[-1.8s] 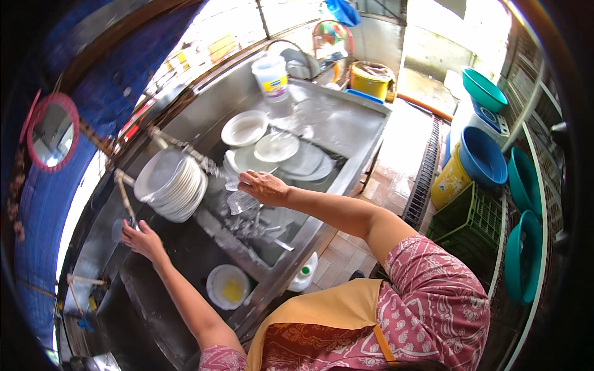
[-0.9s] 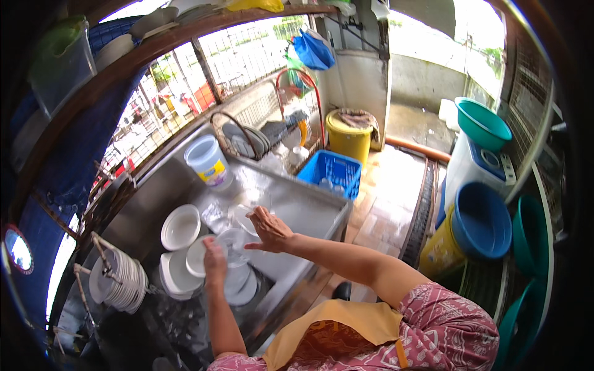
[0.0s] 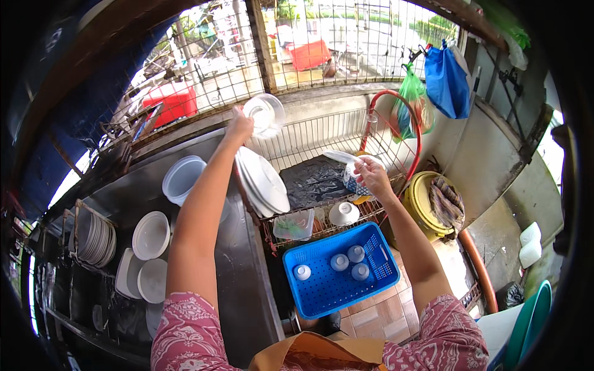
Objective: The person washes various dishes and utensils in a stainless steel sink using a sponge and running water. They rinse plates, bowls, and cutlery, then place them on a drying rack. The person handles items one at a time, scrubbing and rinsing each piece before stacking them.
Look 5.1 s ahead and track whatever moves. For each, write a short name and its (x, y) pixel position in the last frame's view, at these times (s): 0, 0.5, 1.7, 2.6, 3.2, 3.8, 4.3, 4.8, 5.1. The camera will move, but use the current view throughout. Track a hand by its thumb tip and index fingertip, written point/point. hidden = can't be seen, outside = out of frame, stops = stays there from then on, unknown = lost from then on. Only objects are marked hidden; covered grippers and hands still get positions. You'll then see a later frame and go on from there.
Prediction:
clear plastic container: (264, 116) (251, 107) stops
clear plastic lid: (343, 158) (374, 151) (263, 100) stops
white rounded square plate: (161, 314) (161, 314) (161, 314) (181, 301) (174, 307) (184, 313) (185, 323) (213, 313) (205, 301)
white oval plate: (161, 330) (161, 330) (161, 330) (161, 330) hidden hidden (167, 312) (172, 317) (174, 315)
left hand: (249, 119)/(244, 110) (257, 117)/(253, 96) outside (185, 309)/(167, 306) (167, 326)/(165, 319) (184, 314)/(185, 305) (171, 309)/(171, 310) (167, 314)/(164, 310) (170, 313)/(170, 310)
right hand: (356, 164)/(354, 163) (390, 154)/(386, 147) (268, 105)/(283, 91) (202, 344)/(195, 336) (178, 320)/(182, 315) (185, 315)/(187, 316) (189, 328)/(189, 320) (214, 327)/(217, 321) (208, 317)/(210, 315)

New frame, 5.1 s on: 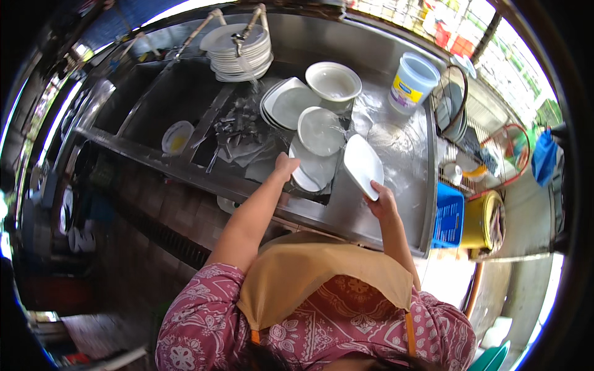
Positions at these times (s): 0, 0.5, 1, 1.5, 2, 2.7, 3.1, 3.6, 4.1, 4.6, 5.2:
white rounded square plate: (363, 167) (378, 181) (353, 167) (284, 167) (193, 324) hidden hidden hidden outside hidden hidden
white oval plate: (311, 166) (308, 157) (253, 187) (208, 303) outside outside hidden hidden hidden hidden hidden
shallow round white bowl: (320, 131) (320, 131) (320, 131) (320, 131) (320, 131) (320, 131) (320, 131) (320, 131) (320, 131) (318, 134) (304, 152)
left hand: (296, 164)/(291, 161) (297, 157)/(293, 154) (227, 183)/(225, 177) (215, 333)/(203, 322) outside outside unknown
right hand: (372, 181)/(368, 181) (387, 194)/(379, 196) (368, 179)/(360, 181) (303, 174)/(296, 178) (208, 301)/(206, 302) outside unknown

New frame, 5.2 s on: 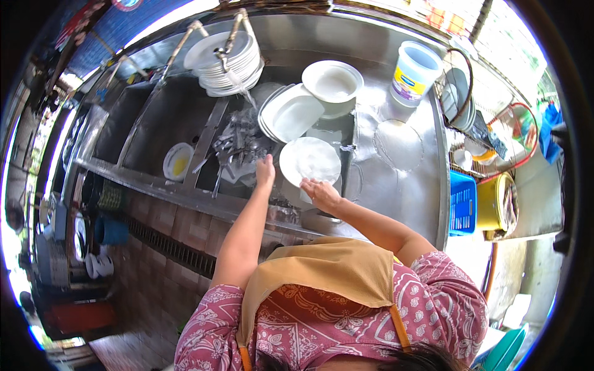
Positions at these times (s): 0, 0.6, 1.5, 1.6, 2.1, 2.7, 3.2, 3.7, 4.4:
shallow round white bowl: (310, 162) (327, 155) outside outside outside hidden hidden hidden outside
long rectangular white dish: (331, 184) (331, 184) (331, 184) (331, 184) (332, 169) (316, 166) (323, 164) (317, 168) (183, 323)
left hand: (272, 155)/(269, 157) (256, 158)/(253, 148) (293, 191)/(286, 184) (299, 190)/(291, 185) (319, 192)/(314, 182) (315, 196)/(311, 190) (327, 195)/(329, 175) (305, 162)/(293, 153) (196, 309)/(174, 304)
right hand: (311, 195)/(304, 187) (315, 162)/(321, 153) outside/(413, 367) outside (422, 369)/(422, 366) (331, 168)/(324, 171) (333, 172)/(342, 162) (324, 182)/(322, 180) (205, 271)/(187, 251)

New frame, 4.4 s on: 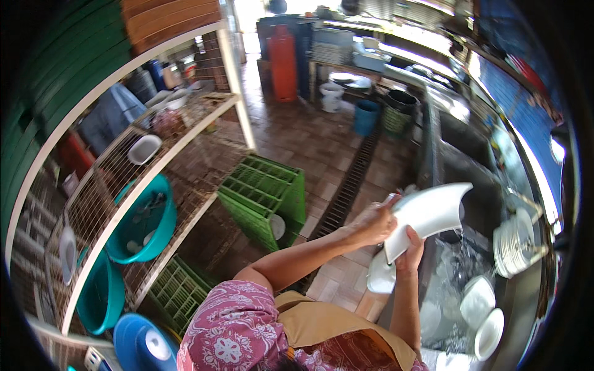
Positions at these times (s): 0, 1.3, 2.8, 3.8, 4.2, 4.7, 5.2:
long rectangular white dish: (425, 215) (126, 128) hidden hidden hidden hidden hidden
small round white plate: hidden hidden (417, 310) (467, 318) (450, 363) stops
small round white plate: hidden hidden hidden (432, 314) (431, 323) (432, 317) (467, 345)
left hand: (395, 219)/(398, 199) (128, 135)/(126, 138) (406, 307)/(420, 294) (467, 323)/(471, 316) (445, 350)/(447, 348) (429, 316)/(434, 311) (468, 340)/(471, 336)
right hand: (408, 230)/(417, 215) (176, 153)/(169, 145) (414, 321)/(413, 330) (424, 333)/(419, 327) (421, 333)/(416, 330) (422, 338)/(414, 328) (420, 337)/(419, 325)

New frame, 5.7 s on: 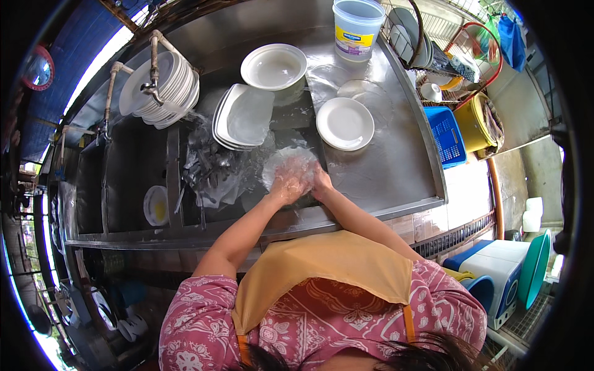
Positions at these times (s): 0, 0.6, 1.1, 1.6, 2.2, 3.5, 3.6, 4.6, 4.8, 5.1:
small round white plate: (345, 127) (345, 127) (345, 127) (345, 127) (345, 127) (226, 225) (219, 240) hidden hidden hidden
small round white plate: (345, 123) (345, 123) (345, 123) (345, 123) (345, 123) (228, 236) (222, 251) hidden hidden hidden
small round white plate: (290, 171) (309, 113) (354, 123) (345, 121) (345, 121) (230, 228) (224, 242) hidden hidden hidden
small round white plate: hidden hidden hidden (295, 168) (277, 120) (236, 227) (230, 241) hidden hidden hidden
small round white plate: hidden hidden hidden (296, 175) (368, 129) (232, 223) (226, 237) hidden hidden hidden
left hand: (304, 182)/(303, 163) (291, 100)/(279, 88) (324, 126)/(318, 119) (293, 173)/(283, 159) (258, 105)/(248, 99) (236, 227)/(210, 220) (230, 247)/(203, 240) outside outside outside
right hand: (316, 159)/(304, 164) (295, 178)/(299, 168) (302, 181)/(311, 167) (306, 159)/(307, 169) (390, 123)/(395, 115) (247, 230)/(222, 223) (238, 243)/(212, 232) (228, 250)/(220, 241) (266, 187)/(264, 175) (270, 129)/(276, 131)

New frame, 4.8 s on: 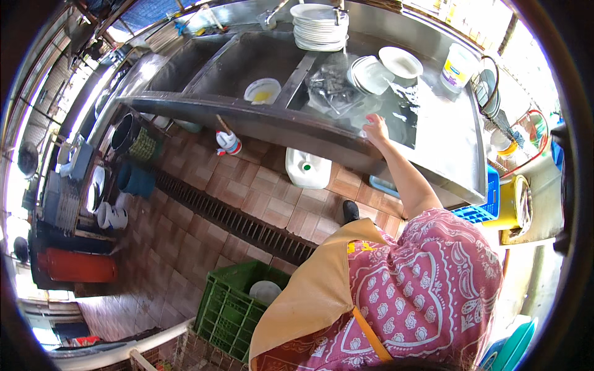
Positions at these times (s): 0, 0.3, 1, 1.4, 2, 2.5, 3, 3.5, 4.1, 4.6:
white squarish bowl: (372, 75) (372, 75) (377, 89) (393, 119) (427, 99) (459, 133) (461, 126) stops
white squarish bowl: (368, 76) (368, 76) (368, 76) (368, 76) (371, 85) (390, 88) (384, 113) (430, 87) (460, 134) (462, 129)
white squarish bowl: (363, 77) (363, 77) (363, 77) (363, 77) (363, 77) (363, 77) (363, 77) (359, 78) (368, 80) (385, 88)
left hand: (133, 357)/(130, 359) (135, 297)/(131, 296) (364, 101)/(361, 98) (375, 131)/(379, 129) (374, 111)/(376, 102) (385, 89)/(381, 87) (382, 131)/(380, 127) (373, 111)/(372, 100) (368, 83)/(363, 81) (379, 97)/(378, 103)
right hand: (365, 125)/(367, 117) (379, 99)/(380, 106) (392, 108)/(396, 108) (399, 129)/(409, 121) (432, 124)/(442, 109) (468, 151)/(470, 145) (395, 119)/(389, 123) (433, 107)/(445, 97) (472, 153)/(472, 154) (449, 133)/(458, 126)

